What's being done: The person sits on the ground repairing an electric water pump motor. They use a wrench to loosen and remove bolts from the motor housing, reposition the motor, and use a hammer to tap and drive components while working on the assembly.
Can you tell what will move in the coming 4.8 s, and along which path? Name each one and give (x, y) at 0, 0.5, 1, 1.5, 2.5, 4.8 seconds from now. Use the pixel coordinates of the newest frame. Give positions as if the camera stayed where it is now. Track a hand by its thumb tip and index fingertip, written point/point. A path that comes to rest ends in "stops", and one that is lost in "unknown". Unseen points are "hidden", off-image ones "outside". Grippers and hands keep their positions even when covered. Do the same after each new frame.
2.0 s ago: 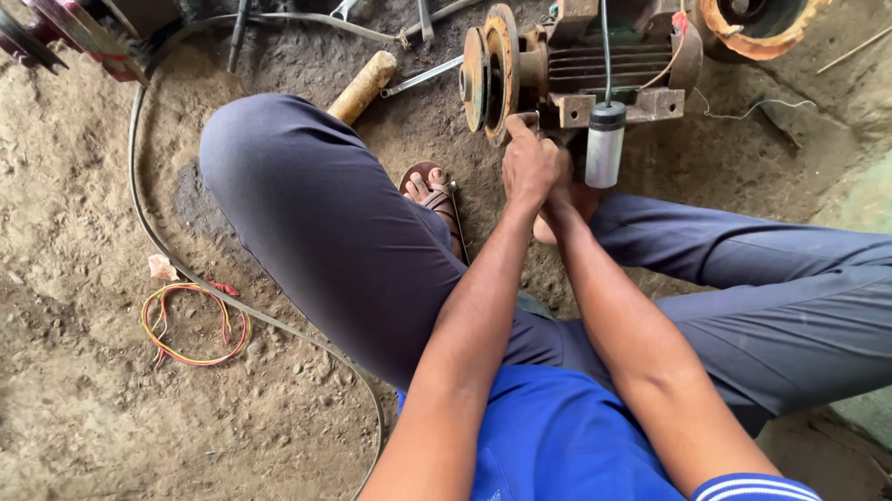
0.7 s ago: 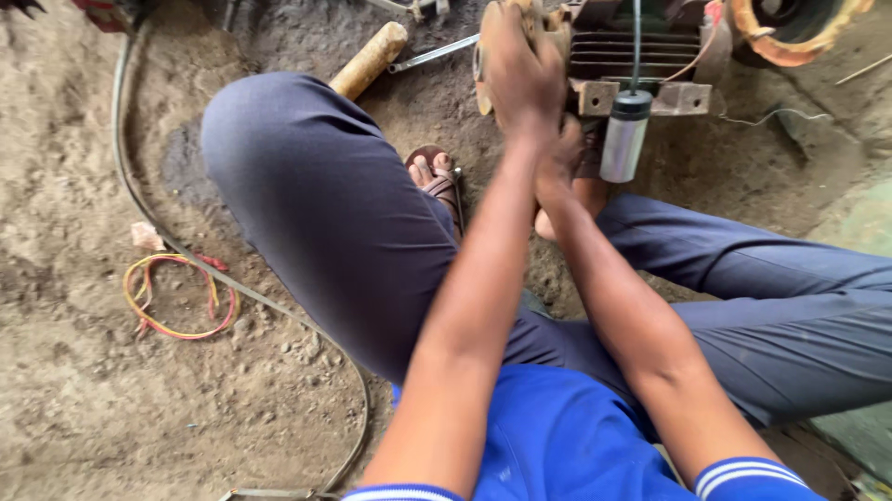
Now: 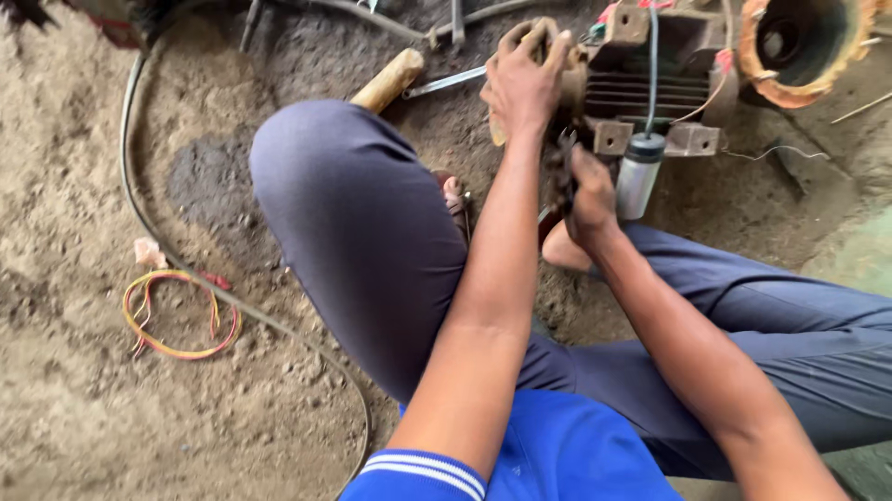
small open-ended wrench: (569, 150) (554, 172) (572, 158) (571, 145) hidden (602, 169)
right hand: (577, 142)/(555, 152) (551, 184)/(546, 169) (567, 144)/(565, 140) (564, 123)/(558, 144) (533, 121)/(533, 138) (578, 181)/(574, 179)

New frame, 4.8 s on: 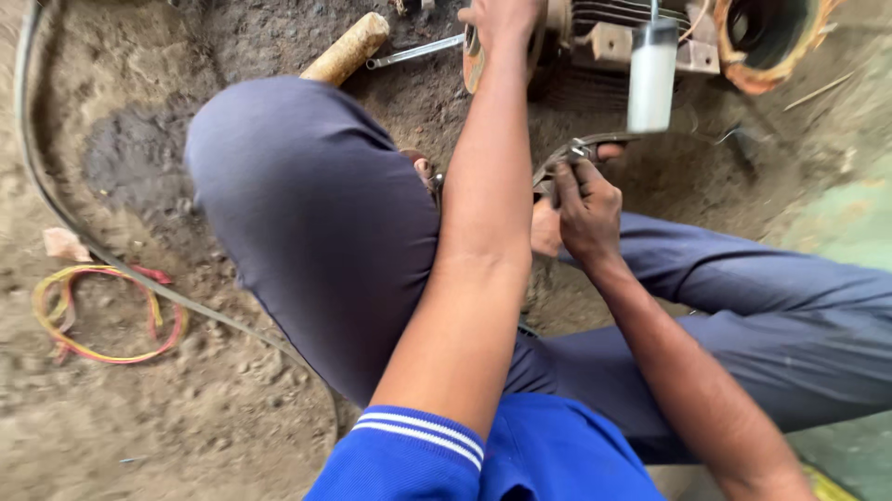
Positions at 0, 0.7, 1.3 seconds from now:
small open-ended wrench: (578, 153) (628, 6) outside
right hand: (555, 165)/(550, 163) (621, 0)/outside outside

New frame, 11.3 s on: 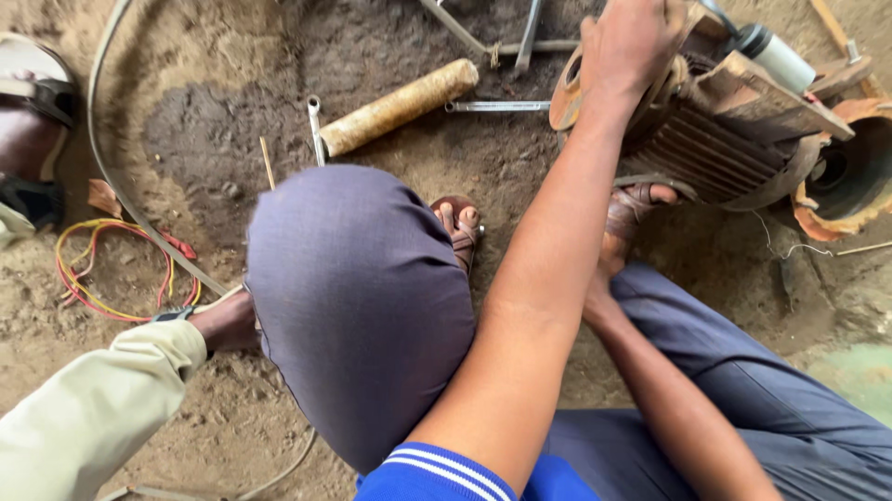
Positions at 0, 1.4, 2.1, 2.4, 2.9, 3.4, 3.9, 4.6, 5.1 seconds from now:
electric water pump motor: (711, 125) hidden (707, 130) (703, 123) (678, 122) (719, 129) (720, 124) (695, 120) (701, 133)
small open-ended wrench: hidden hidden hidden hidden hidden (498, 199) (498, 199) (498, 199) (531, 231)
steel ring spanner: (502, 106) hidden (649, 118) (632, 125) (636, 137) (655, 140) (669, 143) (714, 130) (497, 303)
right hand: (540, 246)/(543, 235) (646, 175)/(660, 178) (614, 131)/(622, 132) (620, 137)/(606, 134) (631, 150)/(588, 135) (657, 143)/(645, 185) (641, 161)/(660, 157) (772, 99)/(753, 142) (489, 237)/(494, 215)

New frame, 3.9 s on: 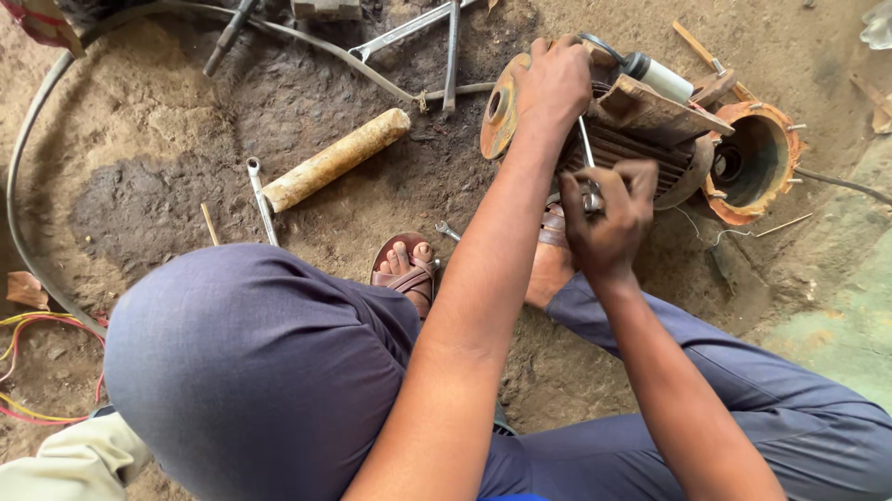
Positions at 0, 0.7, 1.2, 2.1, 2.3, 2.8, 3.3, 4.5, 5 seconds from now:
electric water pump motor: (634, 136) (613, 135) (620, 146) (634, 135) (638, 132) (618, 129) (620, 134) (626, 121) (629, 117)
small open-ended wrench: (450, 232) (450, 232) (485, 257) (610, 157) (596, 138) (611, 121) (606, 116) stops
steel ring spanner: (588, 160) (626, 144) (461, 323) stops
left hand: (574, 69)/(581, 68) (585, 109)/(599, 58) (561, 69)/(557, 78) (573, 42)/(561, 33) (595, 56)/(566, 36) (601, 79)/(571, 36) (598, 64)/(591, 46) (606, 179)/(572, 118) (613, 160)/(584, 112)
right hand: (571, 178)/(587, 173) (669, 111)/(663, 149) (449, 268)/(450, 246) (610, 178)/(613, 176) (602, 150)/(606, 149) (627, 125)/(627, 114) (619, 118)/(629, 114) (617, 101)/(628, 96) (620, 103)/(628, 100)

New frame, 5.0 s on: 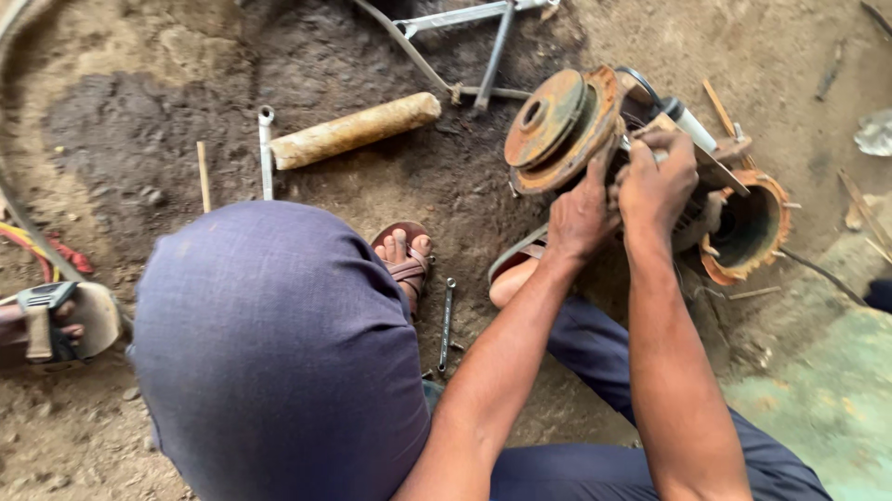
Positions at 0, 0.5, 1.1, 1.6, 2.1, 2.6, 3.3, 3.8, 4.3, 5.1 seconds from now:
small open-ended wrench: (636, 149) (644, 158) (645, 150) (637, 145) (646, 144) (649, 137) (663, 115) (655, 129) stops
left hand: (618, 197)/(601, 145) (624, 196)/(610, 142) (620, 192)/(606, 139) (618, 189)/(617, 131) (619, 188)/(618, 132) (642, 189)/(619, 129) (665, 124)/(654, 101) (625, 92)/(613, 89) (622, 94)/(617, 97) (618, 95)/(613, 99)
right hand: (639, 143)/(646, 143) (642, 153)/(644, 150) (653, 147)/(653, 146) (659, 115)/(674, 98) (686, 96)/(677, 121) (698, 85)/(685, 110) (697, 74)/(695, 84) (687, 81)/(686, 106) (696, 83)/(685, 108) (694, 76)/(683, 106)

